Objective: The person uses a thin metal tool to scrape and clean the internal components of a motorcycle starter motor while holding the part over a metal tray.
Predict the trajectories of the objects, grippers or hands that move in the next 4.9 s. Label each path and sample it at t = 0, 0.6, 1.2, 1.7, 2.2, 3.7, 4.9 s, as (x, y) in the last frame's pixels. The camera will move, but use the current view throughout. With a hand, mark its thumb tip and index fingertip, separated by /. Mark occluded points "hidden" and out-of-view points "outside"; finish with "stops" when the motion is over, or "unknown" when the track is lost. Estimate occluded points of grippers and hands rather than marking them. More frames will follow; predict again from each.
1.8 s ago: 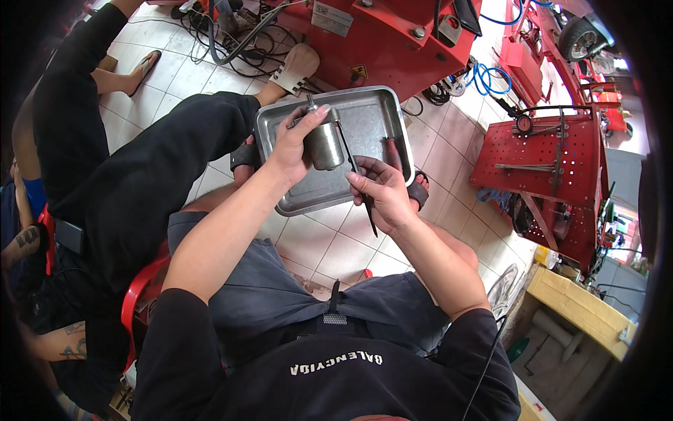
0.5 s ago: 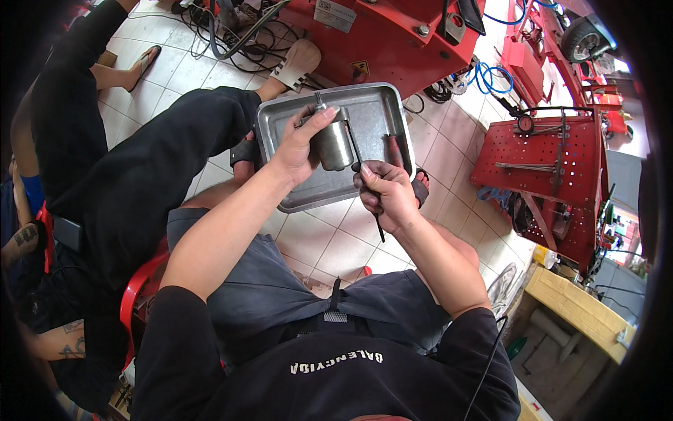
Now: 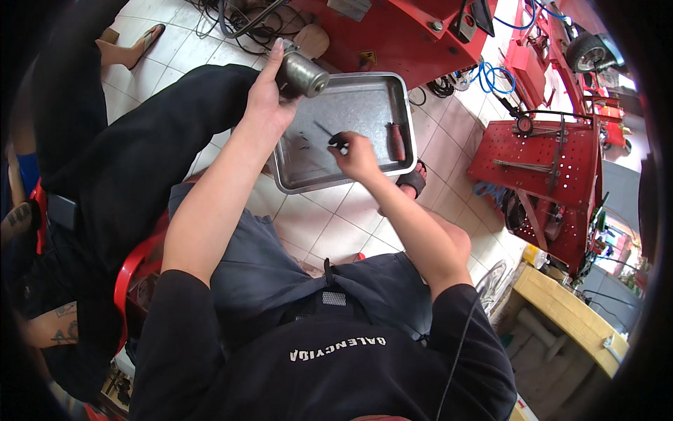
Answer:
cylindrical metal starter motor: (299, 75) (333, 85) (334, 86) (348, 112) (350, 113) (335, 99) (343, 115)
long thin black screwdriver tool: (335, 138) (363, 135) (397, 133) (390, 133) (389, 139) (414, 134) (418, 127)
left hand: (276, 47)/(286, 55) (308, 54)/(324, 63) (308, 73)/(343, 75) (326, 80)/(362, 91) (327, 86)/(360, 98) (313, 81)/(346, 87) (322, 92)/(347, 101)
right hand: (330, 149)/(331, 142) (305, 136)/(312, 128) (372, 127)/(376, 121) (358, 133)/(366, 122) (357, 138)/(370, 127) (418, 121)/(403, 102) (396, 130)/(395, 121)

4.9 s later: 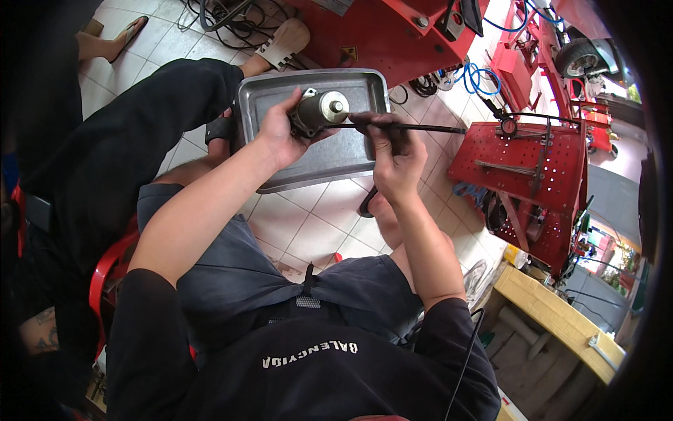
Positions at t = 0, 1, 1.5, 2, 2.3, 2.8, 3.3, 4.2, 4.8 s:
cylindrical metal starter motor: (320, 112) (326, 122) stops
long thin black screwdriver tool: (397, 126) (395, 137) (395, 135) (394, 132) (397, 138) (394, 137) (394, 138) (390, 141) (384, 145)
left hand: (298, 87)/(324, 97) (306, 98)/(329, 107) (306, 100)/(328, 109) (309, 102)/(329, 111) stops
right hand: (374, 129)/(373, 119) (378, 138)/(403, 103) (377, 137)/(399, 103) (382, 135)/(402, 105) (392, 137)/(403, 116) (380, 137)/(389, 120) (379, 138)/(387, 113) (368, 146)/(380, 118) (365, 149)/(360, 136)

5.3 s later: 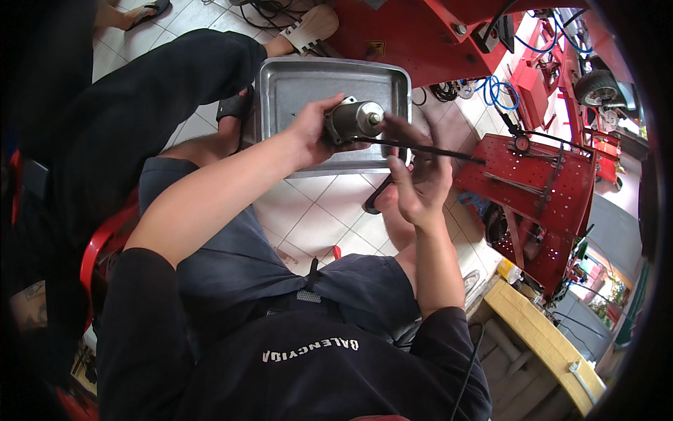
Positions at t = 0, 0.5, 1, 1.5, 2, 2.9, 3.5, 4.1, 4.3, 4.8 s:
cylindrical metal starter motor: (354, 120) (356, 128) (354, 131) (355, 132) (311, 44) (336, 46) (350, 154) (361, 126) (367, 127) (368, 128)
long thin black screwdriver tool: (419, 148) (415, 155) (413, 156) (414, 158) (341, 139) (371, 124) (408, 139) (390, 152) (385, 154) (383, 155)
left hand: (343, 93)/(365, 109) (344, 100)/(363, 116) (343, 102)/(363, 117) (342, 104)/(364, 118) (289, 39)/(319, 36) (308, 27)/(338, 28) (360, 114)/(371, 136) (352, 92)/(365, 107) (354, 97)/(366, 111) (360, 100)/(371, 113)
right hand: (393, 155)/(415, 118) (414, 155)/(414, 145) (411, 154)/(413, 150) (413, 157)/(413, 153) (331, 145)/(335, 138) (345, 125)/(353, 122) (390, 143)/(396, 131) (374, 145)/(381, 135) (367, 146)/(364, 133) (369, 145)/(363, 132)

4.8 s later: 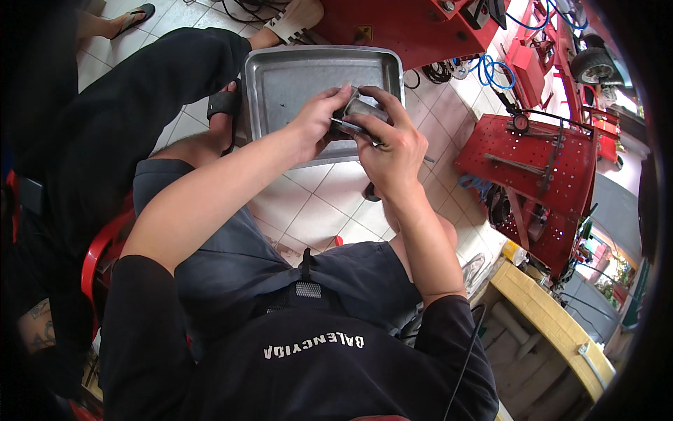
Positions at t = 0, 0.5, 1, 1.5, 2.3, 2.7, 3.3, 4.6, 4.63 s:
cylindrical metal starter motor: (359, 113) (356, 114) (358, 114) (358, 112) (352, 114) (348, 121) (335, 97) (340, 99) (340, 100)
long thin black screwdriver tool: (376, 139) (374, 140) (376, 141) (380, 138) (363, 144) (386, 145) (443, 79) (403, 104) (406, 106)
left hand: (348, 84)/(362, 97) (345, 84)/(360, 99) (346, 84)/(361, 101) (347, 82)/(361, 100) (343, 89)/(356, 105) (336, 86)/(355, 101) (324, 69)/(341, 78) (326, 70)/(356, 84) (326, 71)/(355, 85)
right hand: (360, 130)/(353, 116) (361, 134)/(348, 121) (361, 133)/(349, 119) (366, 133)/(354, 118) (353, 133)/(353, 124) (376, 120)/(383, 102) (454, 75)/(445, 67) (389, 103)/(397, 81) (389, 104)/(399, 78)

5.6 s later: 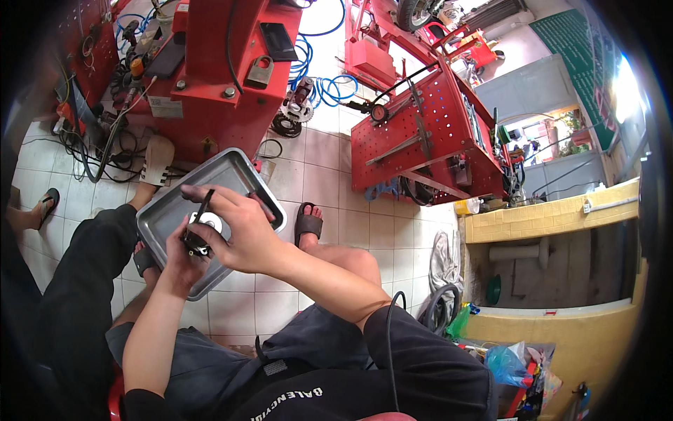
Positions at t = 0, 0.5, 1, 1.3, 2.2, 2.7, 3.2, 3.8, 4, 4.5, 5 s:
cylindrical metal starter motor: (203, 232) (206, 234) (216, 231) (215, 234) (219, 231) (222, 229) (223, 237) (224, 240) (227, 242) (226, 245) (168, 198)
long thin black screwdriver tool: (200, 214) (204, 221) (207, 220) (215, 226) (212, 220) (210, 230) (218, 229) (238, 237) (241, 229) (239, 229) (266, 191)
left hand: (186, 216)/(202, 214) (191, 221)/(205, 216) (196, 215)/(212, 214) (198, 216)/(217, 216) (200, 214)/(218, 216) (200, 215)/(220, 215) (207, 215)/(226, 217) (208, 218)/(225, 225) (210, 219)/(229, 226) (213, 219)/(229, 229) (148, 204)/(163, 194)
right hand: (204, 218)/(190, 191) (196, 229)/(188, 195) (208, 242)/(196, 173) (209, 228)/(197, 205) (208, 223)/(197, 194) (209, 238)/(187, 210) (216, 237)/(204, 233) (235, 244)/(207, 249) (241, 237)/(216, 243) (232, 237)/(209, 242) (264, 170)/(261, 173)

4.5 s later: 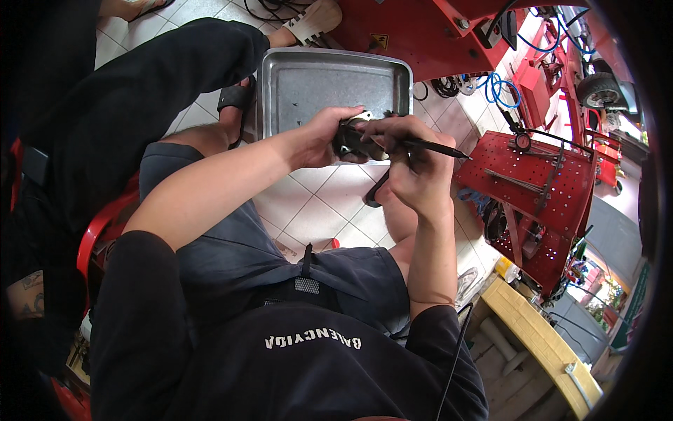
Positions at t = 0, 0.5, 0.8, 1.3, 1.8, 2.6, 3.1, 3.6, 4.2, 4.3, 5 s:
cylindrical metal starter motor: (357, 140) (322, 54) (308, 40) (329, 62) (339, 77) (338, 75) (332, 71) (331, 71) (329, 65) (332, 65) (313, 51)
long thin black screwdriver tool: (414, 142) (433, 126) (369, 129) (358, 145) (352, 137) (348, 138) (355, 130) (347, 135) (350, 134) (369, 137) hidden
left hand: (363, 107)/(374, 129) (296, 44)/(320, 47) (286, 38)/(310, 35) (306, 49)/(337, 52) (319, 64)/(354, 68) (320, 64)/(352, 66) (313, 62)/(344, 64) (317, 62)/(347, 64) (313, 58)/(344, 60) (316, 58)/(347, 61) (297, 50)/(328, 49)
right hand: (392, 141)/(376, 129) (449, 108)/(438, 107) (374, 113)/(357, 107) (368, 125)/(356, 110) (352, 135)/(336, 126) (336, 142)/(323, 139) (354, 131)/(339, 133) (351, 135)/(333, 142) (355, 134)/(337, 141) (370, 131)/(346, 133) (384, 122)/(379, 120)

